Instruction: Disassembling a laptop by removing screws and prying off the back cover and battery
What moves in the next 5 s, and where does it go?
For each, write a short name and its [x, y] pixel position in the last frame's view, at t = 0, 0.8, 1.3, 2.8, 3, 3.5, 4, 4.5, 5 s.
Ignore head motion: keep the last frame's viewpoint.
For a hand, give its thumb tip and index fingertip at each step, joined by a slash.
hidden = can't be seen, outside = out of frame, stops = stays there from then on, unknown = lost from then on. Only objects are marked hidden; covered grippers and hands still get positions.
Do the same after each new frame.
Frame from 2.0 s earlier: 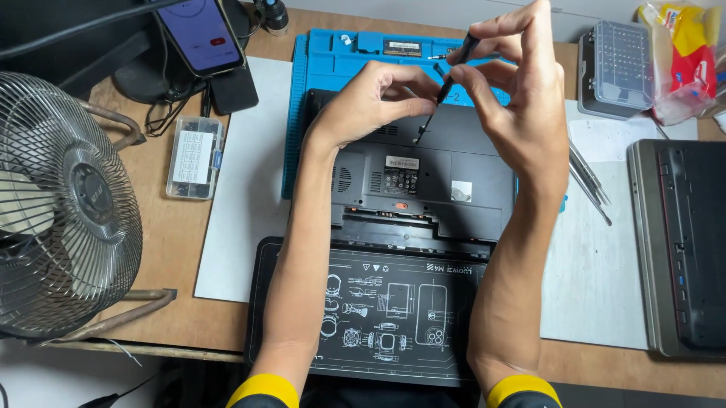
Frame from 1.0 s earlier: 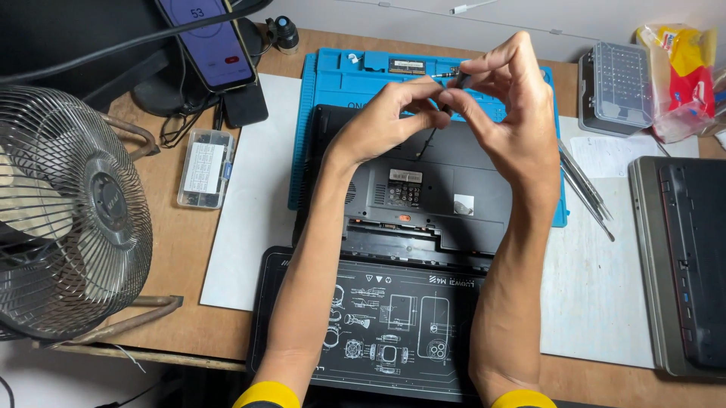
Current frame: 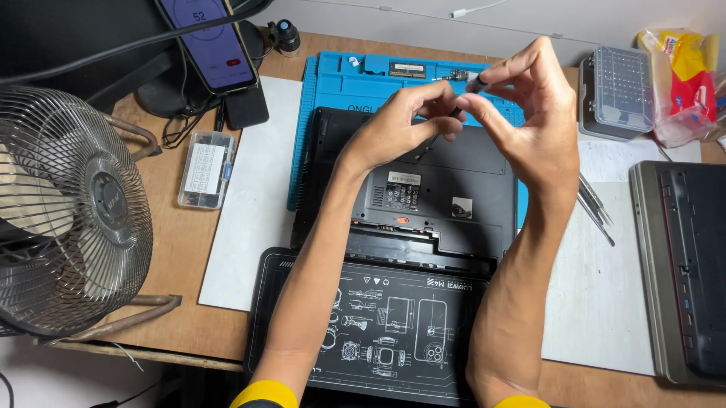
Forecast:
black precision screwdriver with blue cap: [457, 111] [456, 111] [454, 109] [475, 94] [490, 87] [499, 79] [491, 68] [498, 56] [510, 49]
left hand: [465, 127]/[454, 122] [461, 129]/[459, 118] [456, 127]/[448, 118] [443, 150]/[439, 144] [447, 126]/[440, 120] [446, 106]/[442, 107] [434, 91]/[433, 93] [422, 72]/[421, 76] [378, 58]/[383, 58]
right hand: [457, 98]/[494, 81] [457, 94]/[491, 85] [457, 95]/[487, 83] [482, 75]/[524, 59] [505, 60]/[568, 48] [519, 56]/[536, 61] [515, 48]/[522, 44] [537, 35]/[540, 37] [575, 30]/[574, 38]

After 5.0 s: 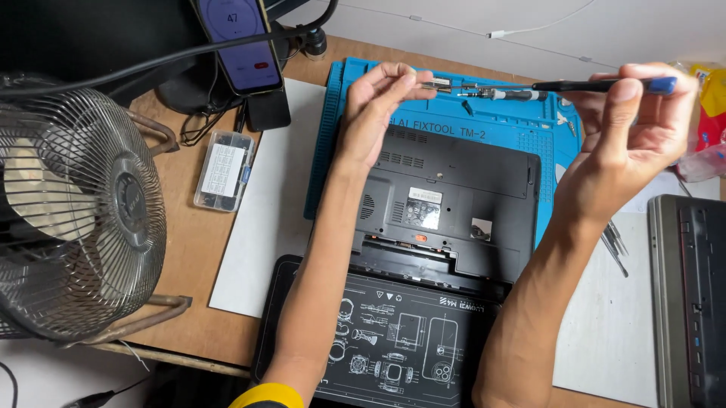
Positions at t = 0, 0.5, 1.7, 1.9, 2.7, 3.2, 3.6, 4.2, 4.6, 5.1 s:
black precision screwdriver with blue cap: [558, 86] [568, 89] [531, 91] [495, 100] [405, 134] [396, 131] stops
left hand: [414, 78]/[418, 78] [421, 97]/[418, 92] [413, 101]/[415, 106] [398, 111]/[402, 110] [376, 109]/[388, 109] [386, 124]/[393, 130] [393, 131]/[398, 128] stops
right hand: [633, 77]/[628, 83] [644, 82]/[641, 80] [596, 77]/[599, 75] [540, 82]/[558, 79] [421, 122]/[411, 93] [409, 117]/[419, 101] [395, 123]/[418, 109] [402, 122]/[411, 105] [393, 123]/[418, 111] [397, 120]/[413, 104]

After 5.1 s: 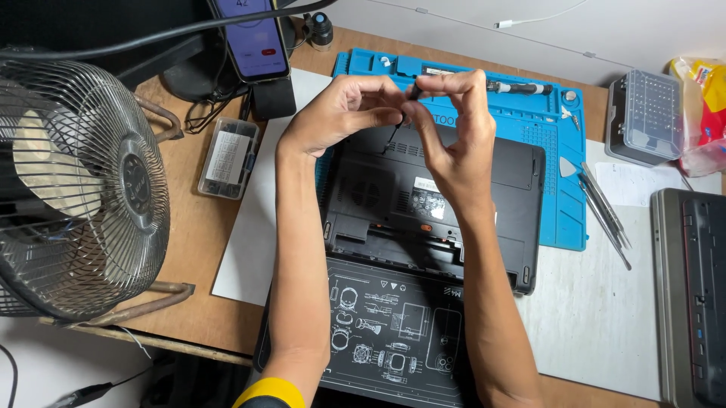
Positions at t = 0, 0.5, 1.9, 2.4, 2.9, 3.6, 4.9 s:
black precision screwdriver with blue cap: [404, 113] [406, 108] [435, 101] [464, 94] [487, 89] [493, 87] [501, 87]
left hand: [404, 117]/[406, 114] [404, 116]/[406, 113] [411, 124]/[416, 120] [424, 123]/[425, 123] [430, 130]/[426, 122] [426, 115]/[431, 118] [436, 117]/[437, 116]
right hand: [408, 102]/[424, 85] [412, 99]/[425, 78] [445, 84]/[484, 66] [485, 72]/[537, 56] [510, 66]/[568, 52] [519, 64]/[576, 53] [525, 64]/[579, 52]

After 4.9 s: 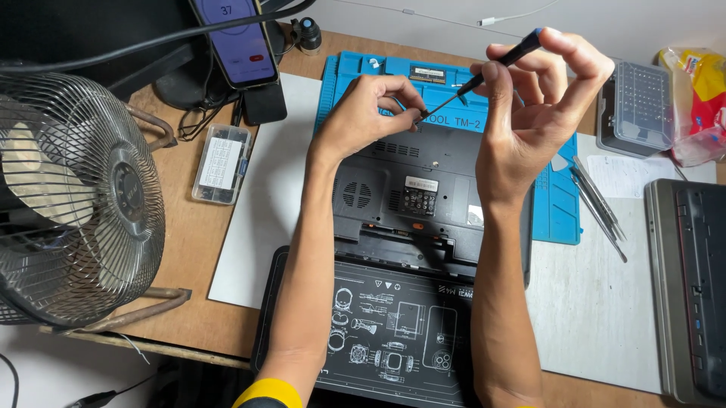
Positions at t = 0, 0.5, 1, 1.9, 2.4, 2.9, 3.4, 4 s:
black precision screwdriver with blue cap: [475, 82] [480, 79] [499, 72] [508, 72] [543, 69] [543, 68] [550, 66] [553, 68]
left hand: [421, 115]/[421, 114] [421, 111]/[421, 110] [412, 92]/[413, 96] [416, 90]/[418, 90] [397, 88]/[382, 87] [423, 99]/[414, 93] [427, 94]/[420, 92] [430, 98]/[428, 95]
right hand: [499, 59]/[547, 44] [504, 58]/[558, 46] [530, 53]/[596, 51] [542, 51]/[609, 51] [605, 46]/[673, 48] [603, 48]/[673, 48] [613, 46]/[689, 50] [614, 45]/[694, 50]

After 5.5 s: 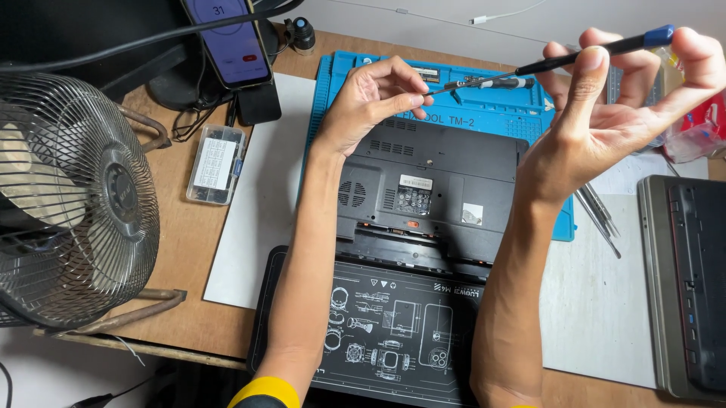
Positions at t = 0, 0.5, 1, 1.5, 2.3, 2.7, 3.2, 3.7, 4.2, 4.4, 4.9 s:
black precision screwdriver with blue cap: [544, 65] [553, 74] [593, 104] [604, 156] [584, 156] [587, 149] [584, 151] [578, 142] [576, 139] [582, 143] [601, 138]
left hand: [424, 99]/[423, 94] [432, 115]/[434, 99] [503, 135]/[517, 119] [534, 183]/[570, 157] [530, 172]/[570, 142] [535, 164]/[573, 140] [537, 167]/[573, 145] [535, 170]/[567, 139] [520, 151]/[551, 122] [518, 150]/[548, 124] [528, 167]/[558, 144]
right hand: [603, 43]/[676, 46] [621, 43]/[693, 36] [654, 82]/[723, 76] [635, 144]/[674, 139] [594, 129]/[647, 133] [615, 128]/[646, 122] [610, 127]/[643, 123] [604, 120]/[635, 115] [592, 114]/[638, 104] [591, 116]/[644, 111] [613, 122]/[664, 106]

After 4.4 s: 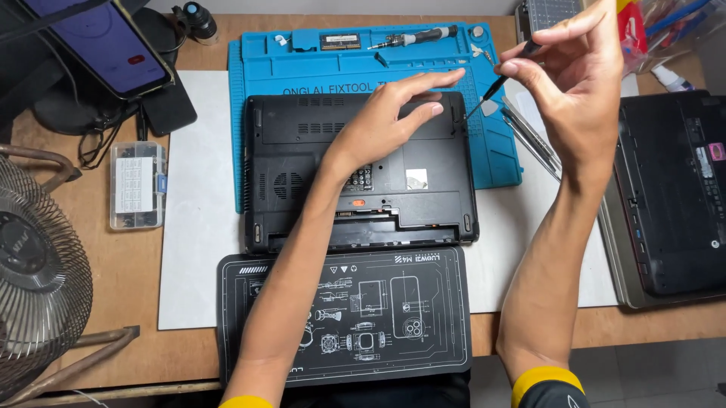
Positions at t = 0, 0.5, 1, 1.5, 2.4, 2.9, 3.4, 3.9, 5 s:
black precision screwdriver with blue cap: [497, 85] [515, 76] [508, 82] [512, 90] [515, 87] [511, 87] [513, 97] [502, 99] [542, 51]
left hand: [441, 105]/[464, 71] [456, 121]/[481, 90] [459, 123]/[483, 91] [479, 128]/[503, 97] [515, 98]/[525, 90] [518, 103]/[506, 101] [521, 111]/[492, 105] [519, 110]/[492, 106] [461, 107]/[463, 108]
right hand: [501, 55]/[548, 38] [525, 56]/[567, 29] [516, 65]/[562, 34] [520, 63]/[570, 43] [543, 65]/[542, 31] [510, 94]/[511, 73] [512, 95]/[511, 86] [509, 88]/[504, 78] [569, 26]/[596, 11]

